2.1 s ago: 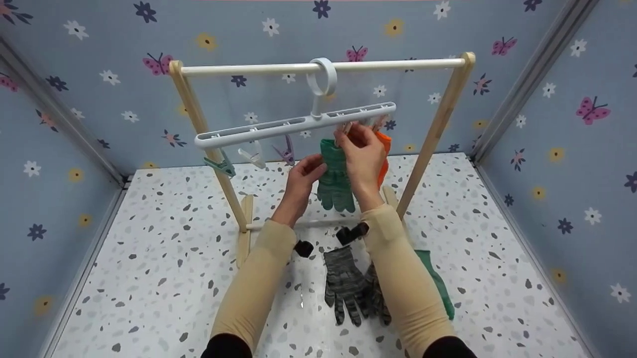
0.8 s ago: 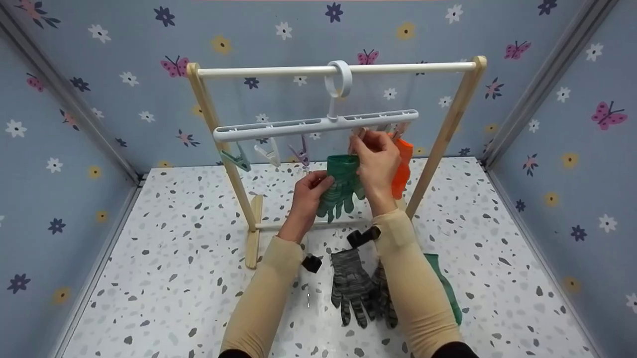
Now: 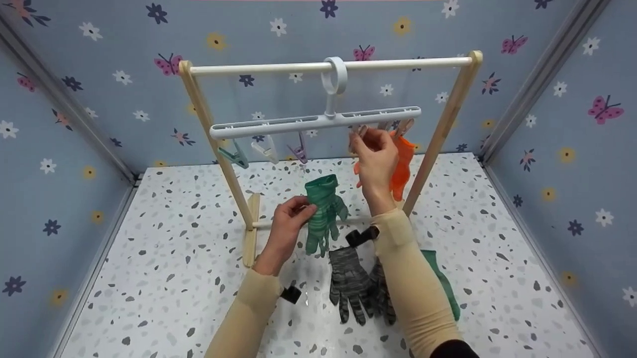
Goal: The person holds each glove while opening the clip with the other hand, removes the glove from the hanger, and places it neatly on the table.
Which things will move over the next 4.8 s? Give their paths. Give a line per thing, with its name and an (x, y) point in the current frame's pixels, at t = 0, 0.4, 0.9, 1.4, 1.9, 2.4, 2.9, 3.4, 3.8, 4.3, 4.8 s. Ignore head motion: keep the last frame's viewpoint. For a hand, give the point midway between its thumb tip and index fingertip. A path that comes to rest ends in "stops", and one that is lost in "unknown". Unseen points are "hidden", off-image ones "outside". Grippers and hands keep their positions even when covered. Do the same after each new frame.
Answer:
green knit glove: (322, 212) (319, 238) (316, 270) (315, 289) (312, 291) stops
left hand: (309, 200) (305, 226) (303, 253) (304, 266) (295, 264) (292, 267) (290, 265) (288, 263) (289, 262) (297, 247) (305, 217)
right hand: (350, 127) (352, 127) (356, 127) (356, 128) (358, 128) (360, 128) (361, 131) (364, 136) (375, 139) (381, 135) (373, 126)

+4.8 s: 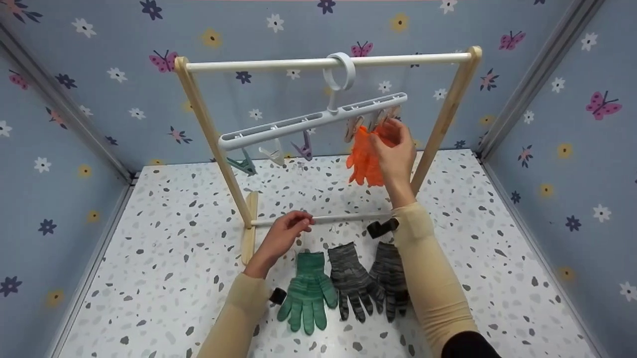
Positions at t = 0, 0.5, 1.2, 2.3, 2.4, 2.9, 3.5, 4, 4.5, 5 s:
orange knit glove: (363, 157) (363, 157) (363, 157) (363, 157) (363, 157) (366, 180) (362, 181) (361, 182) (355, 187) (340, 202)
left hand: (304, 215) (322, 197) (332, 183) (342, 156) (345, 155) (352, 152) (353, 155) (353, 157) (346, 166) (337, 176)
right hand: (372, 123) (364, 112) (366, 114) (373, 125) (372, 126) (370, 128) (373, 128) (375, 127) (380, 125) (383, 126)

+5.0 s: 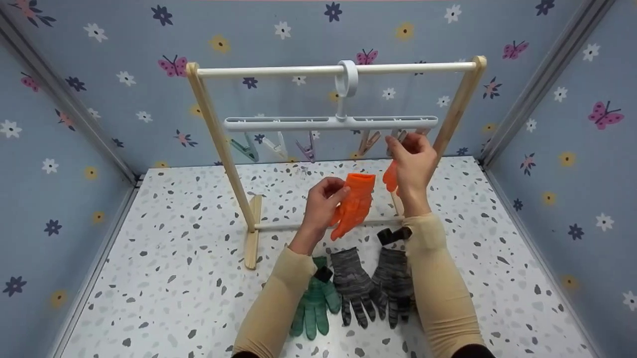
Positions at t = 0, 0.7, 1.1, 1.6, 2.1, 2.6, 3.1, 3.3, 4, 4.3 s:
orange knit glove: (353, 204) (335, 225) (319, 238) (293, 263) (286, 290) (286, 292) (280, 291) (279, 292) (276, 310) (276, 310)
left hand: (341, 181) (322, 203) (304, 215) (277, 239) (272, 261) (270, 259) (262, 256) (261, 257) (256, 262) (255, 261)

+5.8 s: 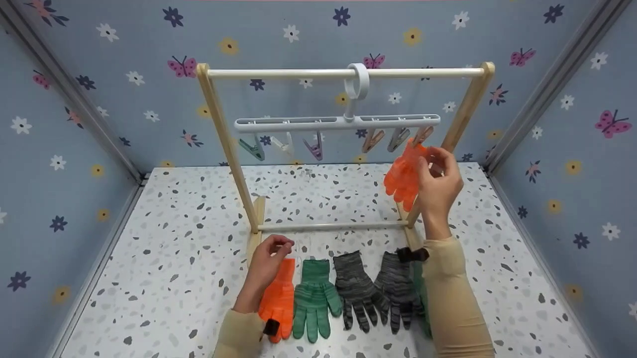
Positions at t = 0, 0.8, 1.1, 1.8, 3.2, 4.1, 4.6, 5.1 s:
orange knit glove: (404, 177) (404, 177) (404, 177) (404, 177) (404, 177) (388, 198) (395, 199) (393, 203)
left hand: (285, 238) (313, 209) (322, 200) (340, 183) (368, 166) (388, 163) stops
right hand: (418, 148) (409, 132) (410, 121) (400, 109) (403, 135) (401, 141) stops

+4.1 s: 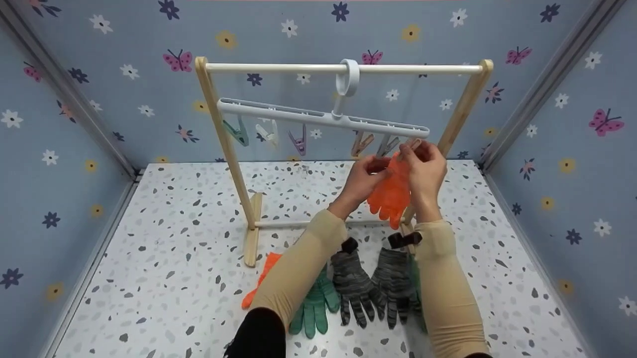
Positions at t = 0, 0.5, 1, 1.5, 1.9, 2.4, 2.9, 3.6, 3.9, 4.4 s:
orange knit glove: (391, 192) (397, 193) (395, 196) (389, 197) (375, 205) (344, 216) (315, 241) (255, 277) (232, 284) (217, 298)
left hand: (386, 160) (388, 161) (388, 162) (378, 169) (362, 179) (330, 191) (296, 214) (230, 249) (207, 256) (200, 261)
right hand: (399, 137) (400, 137) (401, 139) (405, 142) (407, 137) (413, 138) (418, 139) stops

